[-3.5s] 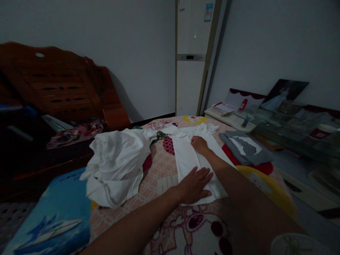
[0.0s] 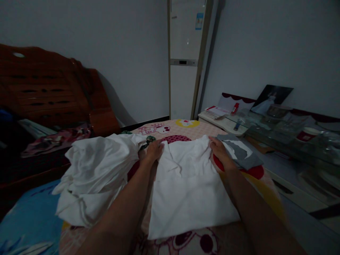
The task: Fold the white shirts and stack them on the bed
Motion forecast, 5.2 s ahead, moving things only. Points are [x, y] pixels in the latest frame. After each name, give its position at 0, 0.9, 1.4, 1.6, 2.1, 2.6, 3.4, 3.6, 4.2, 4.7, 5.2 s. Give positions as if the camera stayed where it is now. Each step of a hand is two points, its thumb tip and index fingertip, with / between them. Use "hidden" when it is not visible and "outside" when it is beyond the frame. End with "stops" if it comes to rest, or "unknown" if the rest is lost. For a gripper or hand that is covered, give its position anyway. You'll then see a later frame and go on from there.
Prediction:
left hand: [162, 144]/[162, 141] [157, 141]/[158, 142] [165, 145]/[162, 143] [166, 145]/[164, 146] [164, 146]/[163, 150] [166, 144]/[163, 148] [160, 143]/[161, 142] [159, 144]/[159, 142] [159, 140]/[158, 139] [160, 136]/[160, 135] [159, 138]/[158, 136]
right hand: [210, 143]/[207, 138] [222, 141]/[218, 141] [212, 146]/[214, 139] [214, 147]/[213, 143] [211, 144]/[210, 144] [207, 145]/[208, 144] [209, 141]/[209, 141] [208, 146]/[209, 146] [207, 139]/[205, 138] [200, 136]/[200, 134] [200, 138]/[201, 137]

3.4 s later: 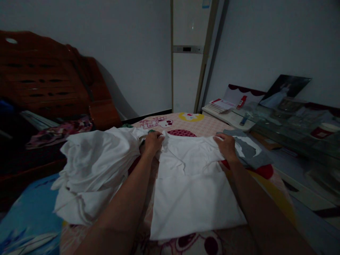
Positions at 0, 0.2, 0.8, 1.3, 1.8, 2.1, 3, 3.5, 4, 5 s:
left hand: [162, 138]/[163, 137] [161, 139]/[161, 137] [161, 135]/[160, 134] [162, 131]/[162, 129] [161, 132]/[160, 130] [161, 129]/[159, 124] [157, 142]/[159, 142] [161, 136]/[162, 138] [176, 138]/[176, 131] [170, 146]/[171, 141]
right hand: [214, 137]/[214, 137] [213, 142]/[214, 142] [212, 134]/[210, 134] [204, 131]/[205, 129] [204, 133]/[205, 132] [209, 133]/[209, 128] [191, 160]/[191, 161] [190, 158]/[187, 154] [180, 162]/[176, 149] [188, 155]/[189, 149]

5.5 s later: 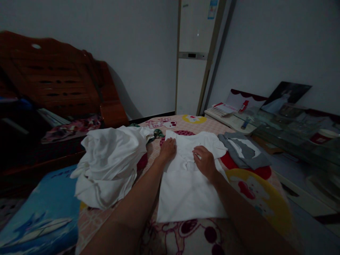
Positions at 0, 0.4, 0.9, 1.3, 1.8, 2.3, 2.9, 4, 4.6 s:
left hand: [175, 145]/[175, 140] [175, 145]/[175, 141] [175, 145]/[175, 141] [174, 146]/[175, 141] [176, 146]/[176, 141] [177, 146]/[176, 140] [177, 146]/[177, 140] [181, 140]/[185, 139] [184, 137]/[185, 136]
right hand: [195, 155]/[191, 154] [196, 157]/[192, 159] [187, 165]/[184, 166] [190, 169]/[188, 170] [192, 158]/[192, 157] [198, 152]/[196, 148] [197, 152]/[194, 153] [196, 152]/[195, 150] [196, 155]/[193, 149]

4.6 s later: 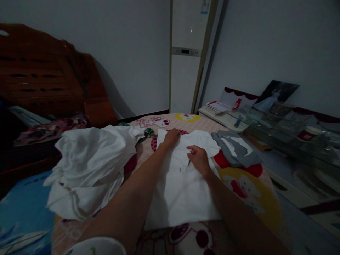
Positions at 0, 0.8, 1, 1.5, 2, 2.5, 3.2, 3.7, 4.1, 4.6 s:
left hand: [177, 136]/[178, 135] [176, 143]/[179, 144] [171, 134]/[174, 139] [169, 140]/[172, 135] [175, 140]/[177, 137] [184, 152]/[183, 142] [184, 152]/[184, 143] [193, 150]/[193, 146] [177, 143]/[178, 143] [171, 147]/[172, 139]
right hand: [189, 155]/[186, 149] [183, 161]/[174, 153] [181, 162]/[171, 160] [184, 158]/[181, 150] [184, 162]/[180, 159] [195, 149]/[193, 152] [216, 146]/[214, 145] [195, 147]/[190, 145] [207, 148]/[204, 147] [206, 153]/[208, 156]

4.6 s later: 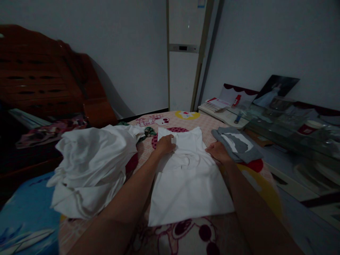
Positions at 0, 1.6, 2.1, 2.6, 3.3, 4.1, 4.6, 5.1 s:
left hand: [172, 145]/[172, 138] [199, 129]/[198, 130] unknown
right hand: [207, 150]/[208, 153] [204, 147]/[207, 150] [205, 146]/[208, 151] [205, 146]/[207, 150] [206, 145]/[208, 146] [198, 150]/[194, 146] stops

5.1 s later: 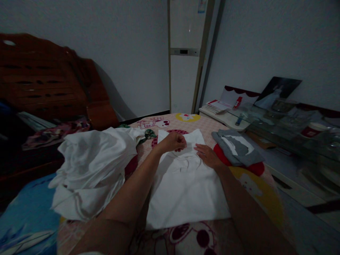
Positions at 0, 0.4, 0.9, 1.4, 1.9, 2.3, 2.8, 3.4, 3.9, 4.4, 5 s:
left hand: [183, 147]/[184, 149] [187, 152]/[190, 153] [187, 158]/[190, 153] [191, 155]/[192, 156] [186, 160]/[191, 161] [186, 154]/[186, 156] [169, 144]/[171, 142] [167, 144]/[169, 143] [171, 141]/[174, 139] [193, 137]/[196, 138] [188, 160]/[188, 156]
right hand: [197, 153]/[193, 149] [197, 153]/[193, 149] [198, 153]/[193, 149] [197, 153]/[193, 149] [196, 154]/[193, 149] [193, 161]/[192, 150] [192, 164]/[191, 150] [192, 165]/[191, 150] [191, 160]/[185, 157] [190, 161]/[185, 160] [201, 148]/[197, 146]

